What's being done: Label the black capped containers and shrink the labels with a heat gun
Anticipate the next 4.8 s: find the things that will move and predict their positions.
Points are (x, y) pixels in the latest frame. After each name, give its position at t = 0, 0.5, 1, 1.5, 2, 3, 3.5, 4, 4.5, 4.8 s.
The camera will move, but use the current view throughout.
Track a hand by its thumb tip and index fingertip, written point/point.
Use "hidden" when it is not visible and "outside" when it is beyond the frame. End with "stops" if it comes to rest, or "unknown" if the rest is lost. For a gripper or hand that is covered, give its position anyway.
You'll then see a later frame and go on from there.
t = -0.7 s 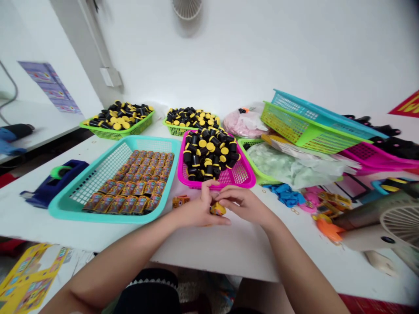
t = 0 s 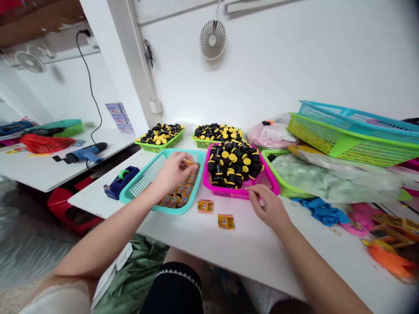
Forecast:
black container with yellow cap: hidden hidden hidden (253, 181) (258, 179) (247, 190) (246, 193) (242, 199) (234, 191) (231, 198)
yellow printed label sleeve: hidden hidden hidden (226, 266) (240, 194) (239, 197) (241, 197) (238, 204) (233, 194) (231, 201)
left hand: (199, 170)/(194, 169) (196, 179)/(194, 180) (218, 206)/(226, 197) (219, 280)/(235, 271) (241, 192)/(241, 190) (234, 196)/(242, 185) (234, 200)/(243, 187) (243, 208)/(234, 175) (238, 194)/(220, 168) (242, 203)/(233, 181)
right hand: (253, 193)/(248, 190) (249, 181)/(246, 182) (228, 174)/(228, 165) (247, 189)/(259, 180) (260, 183)/(264, 174) (252, 191)/(249, 183) (250, 194)/(247, 186) (246, 205)/(241, 193) (236, 205)/(238, 184) (230, 210)/(231, 191)

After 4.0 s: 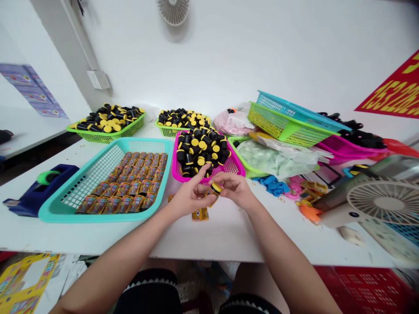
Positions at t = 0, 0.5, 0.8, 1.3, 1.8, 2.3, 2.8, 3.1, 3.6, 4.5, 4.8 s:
black container with yellow cap: (215, 188) (207, 181) (204, 189) (200, 188) (202, 188) (139, 173) hidden hidden hidden hidden hidden
black container with yellow cap: hidden hidden hidden hidden hidden hidden hidden hidden (220, 167) (232, 162) (228, 170)
yellow printed label sleeve: (211, 194) (206, 184) (204, 192) (200, 192) (201, 193) (138, 176) hidden hidden hidden hidden hidden
yellow printed label sleeve: hidden hidden hidden hidden hidden hidden hidden hidden (201, 247) (217, 185) (214, 189)
left hand: (217, 198)/(205, 164) (212, 183)/(190, 157) (216, 192)/(204, 170) (208, 193)/(197, 167) (211, 193)/(200, 172) (151, 176)/(145, 176) (155, 172)/(153, 172) (175, 196)/(186, 186) (196, 272)/(206, 256) (222, 190)/(217, 192) (210, 190)/(208, 169)
right hand: (220, 194)/(214, 182) (209, 196)/(211, 173) (203, 201)/(204, 182) (202, 199)/(200, 187) (203, 196)/(201, 188) (211, 170)/(207, 164) (204, 177)/(197, 172) (217, 164)/(216, 153) (221, 173)/(219, 166) (232, 168)/(237, 154) (232, 172)/(229, 161)

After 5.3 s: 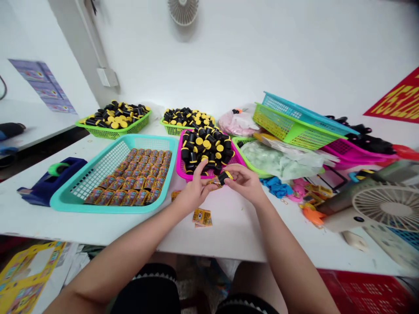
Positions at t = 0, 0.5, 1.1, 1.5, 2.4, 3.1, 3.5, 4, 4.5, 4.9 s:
black container with yellow cap: (225, 177) (214, 186) (209, 179) (206, 183) (208, 186) (184, 182) hidden hidden hidden hidden
black container with yellow cap: hidden hidden hidden hidden hidden hidden hidden (224, 168) (241, 166) (259, 164)
yellow printed label sleeve: (214, 182) (211, 187) (207, 180) (205, 184) (207, 190) (182, 187) hidden hidden hidden hidden
left hand: (216, 186)/(203, 160) (220, 194)/(208, 163) (216, 185)/(197, 157) (218, 186)/(202, 160) (217, 193)/(205, 166) (192, 186)/(190, 176) (148, 165)/(144, 164) (181, 181)/(186, 171) (199, 234)/(219, 227) (211, 217)/(213, 218)
right hand: (226, 181)/(225, 170) (219, 183)/(219, 179) (212, 187)/(217, 181) (209, 193)/(209, 177) (207, 199)/(210, 186) (210, 178)/(214, 163) (206, 179)/(202, 178) (224, 170)/(229, 152) (244, 163)/(240, 154) (266, 155)/(261, 153)

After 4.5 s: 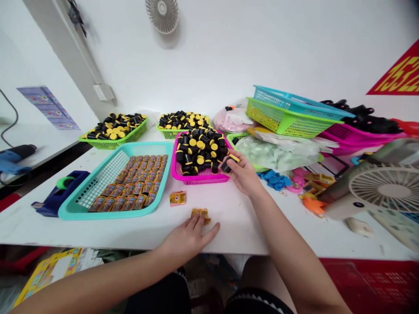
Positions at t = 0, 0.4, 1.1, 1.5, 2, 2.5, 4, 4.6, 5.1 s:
black container with yellow cap: (230, 163) (246, 159) (228, 160) (215, 172) (213, 173) (206, 183) (198, 183) hidden hidden
yellow printed label sleeve: hidden (211, 218) (210, 184) (205, 183) (204, 178) (204, 185) (196, 187) hidden hidden
left hand: (198, 233)/(216, 224) (205, 215)/(207, 216) (208, 181)/(206, 196) (196, 179)/(205, 196) (200, 180)/(206, 170) (212, 191)/(208, 165) (210, 191)/(200, 175) (133, 174)/(132, 170) (142, 169)/(144, 160)
right hand: (231, 160)/(229, 151) (251, 150)/(247, 148) (233, 160)/(230, 151) (220, 170)/(213, 166) (215, 176)/(212, 166) (212, 185)/(207, 173) (200, 194)/(197, 184) (179, 171)/(188, 174) (185, 175)/(186, 169)

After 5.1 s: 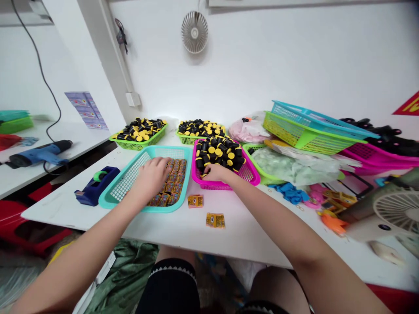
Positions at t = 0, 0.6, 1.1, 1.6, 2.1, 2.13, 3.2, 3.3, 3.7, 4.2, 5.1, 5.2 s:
black container with yellow cap: hidden (239, 174) (239, 174) (240, 173) (244, 178) (243, 179) (223, 186) (224, 187) (220, 184) (217, 193) (161, 169) (154, 162)
yellow printed label sleeve: hidden hidden (227, 212) (222, 218) (225, 191) (225, 191) (220, 187) (222, 188) (218, 186) hidden hidden hidden
small stack of yellow label sleeves: (215, 221) (216, 240) (218, 222) stops
left hand: (170, 169)/(171, 161) (214, 260)/(223, 248) (223, 207)/(223, 209) (219, 219)/(221, 220) (221, 189)/(225, 188) (220, 189)/(225, 186) (228, 193)/(218, 167) (228, 194)/(220, 168) (228, 189)/(211, 165) (225, 199)/(218, 176) (170, 172)/(167, 170) (161, 166)/(157, 163)
right hand: (204, 179)/(204, 174) (239, 182)/(238, 172) (240, 181)/(238, 172) (239, 181)/(238, 172) (246, 178)/(240, 169) (245, 179)/(238, 171) (231, 187)/(225, 179) (229, 187)/(228, 182) (221, 200)/(227, 180) (217, 204)/(215, 191) (232, 174)/(232, 164) (229, 180)/(227, 173)

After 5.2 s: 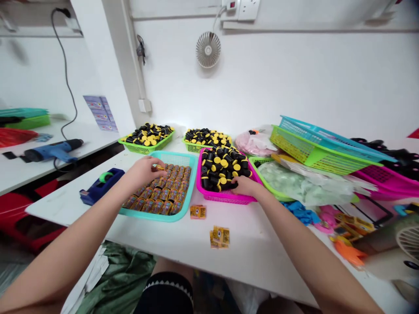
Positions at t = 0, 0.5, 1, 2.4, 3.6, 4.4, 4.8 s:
black container with yellow cap: hidden (245, 180) (255, 187) (243, 198) (233, 213) (222, 208) (222, 209)
yellow printed label sleeve: hidden hidden hidden (231, 204) (231, 219) hidden hidden
left hand: (166, 173)/(162, 169) (165, 175)/(161, 171) (218, 257)/(234, 250) (228, 206)/(224, 183) (239, 218)/(225, 185) (234, 215)/(223, 188) (230, 216)/(221, 187)
right hand: (233, 193)/(231, 185) (237, 180)/(238, 176) (251, 188)/(255, 183) (248, 195)/(258, 205) (242, 211)/(231, 205) (222, 222)/(222, 206) (224, 221)/(220, 213)

